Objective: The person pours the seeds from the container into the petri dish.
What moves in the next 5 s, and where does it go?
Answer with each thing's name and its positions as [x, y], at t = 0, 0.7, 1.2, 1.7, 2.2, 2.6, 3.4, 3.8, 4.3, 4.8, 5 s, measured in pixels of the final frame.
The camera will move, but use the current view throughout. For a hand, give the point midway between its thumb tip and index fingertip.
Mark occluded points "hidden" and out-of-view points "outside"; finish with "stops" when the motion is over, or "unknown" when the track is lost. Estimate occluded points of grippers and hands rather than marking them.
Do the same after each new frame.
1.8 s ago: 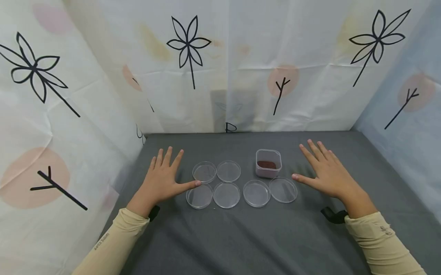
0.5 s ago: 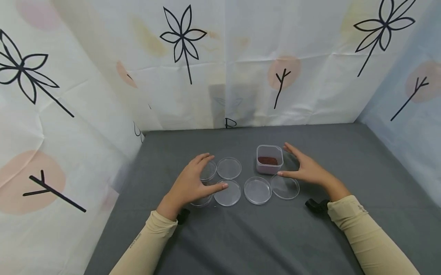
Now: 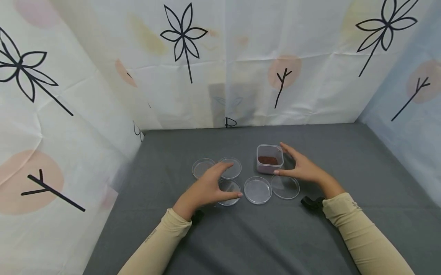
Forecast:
clear square plastic seed container: [269, 159] [270, 159] [270, 159] [273, 157] [277, 160] [277, 166] [273, 172] [271, 173] stops
left hand: [237, 180] [254, 188] stops
right hand: [278, 157] [274, 158] [274, 159] [276, 158] [281, 162] [283, 168] [277, 175] [272, 176] stops

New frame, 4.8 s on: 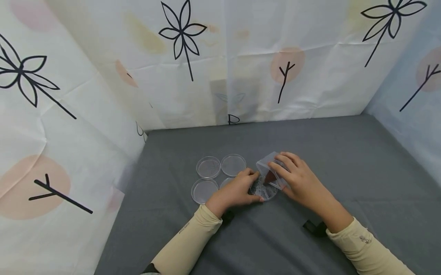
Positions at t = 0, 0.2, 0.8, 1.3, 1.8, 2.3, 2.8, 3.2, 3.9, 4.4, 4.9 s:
clear square plastic seed container: [272, 170] [272, 170] [274, 170] [281, 148] [277, 152] stops
right hand: [275, 174] [276, 174] [278, 171] [284, 150] [282, 152] [283, 151] [291, 159] [292, 178] [294, 184] stops

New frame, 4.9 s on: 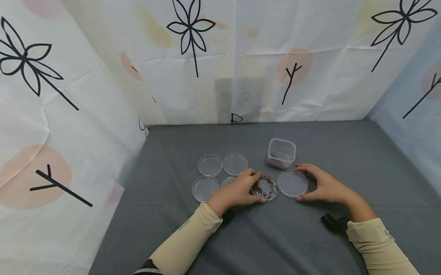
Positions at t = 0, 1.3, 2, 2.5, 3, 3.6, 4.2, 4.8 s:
clear round petri dish lid: [292, 183] [298, 177] [279, 187] [271, 187] [265, 187] stops
right hand: [295, 185] [295, 176] [273, 192] [268, 192] [263, 191] [262, 192] [262, 193] [270, 187]

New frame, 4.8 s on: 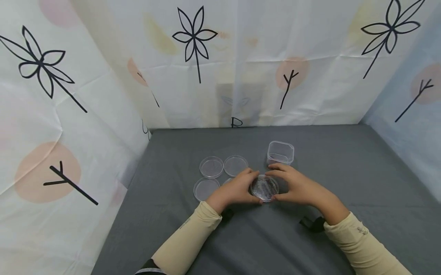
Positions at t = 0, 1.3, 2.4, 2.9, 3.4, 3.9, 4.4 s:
clear square plastic seed container: [280, 155] [281, 156] [278, 155] [267, 151] [241, 158] [222, 168] [215, 173]
left hand: [261, 187] [217, 182] [206, 191] stops
right hand: [269, 187] [285, 155] [281, 153] [269, 150] [243, 158] [223, 168] [215, 175]

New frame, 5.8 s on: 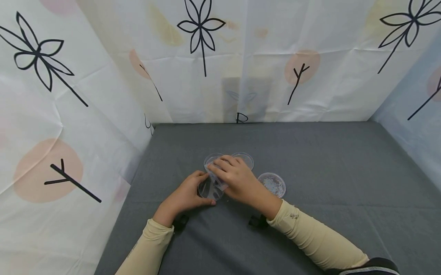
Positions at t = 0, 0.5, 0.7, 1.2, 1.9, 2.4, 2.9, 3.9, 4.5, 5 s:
clear square plastic seed container: [218, 175] [217, 175] [217, 175] [217, 175] [219, 174] [233, 165] [264, 151] [283, 158] stops
right hand: [214, 175] [213, 175] [213, 175] [212, 176] [214, 173] [233, 165] [267, 153] [287, 157] [285, 153] [261, 169]

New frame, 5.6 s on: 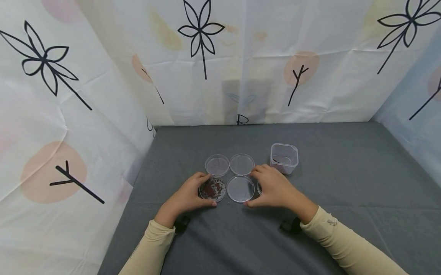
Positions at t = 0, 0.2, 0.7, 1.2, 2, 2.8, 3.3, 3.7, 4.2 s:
clear round petri dish lid: [241, 189] [241, 189] [241, 189] [242, 188] [243, 184] [242, 184] [236, 188] [231, 188] [224, 190]
right hand: [246, 191] [245, 193] [244, 192] [246, 190] [242, 182] [243, 186] [229, 187] [228, 191] [224, 196]

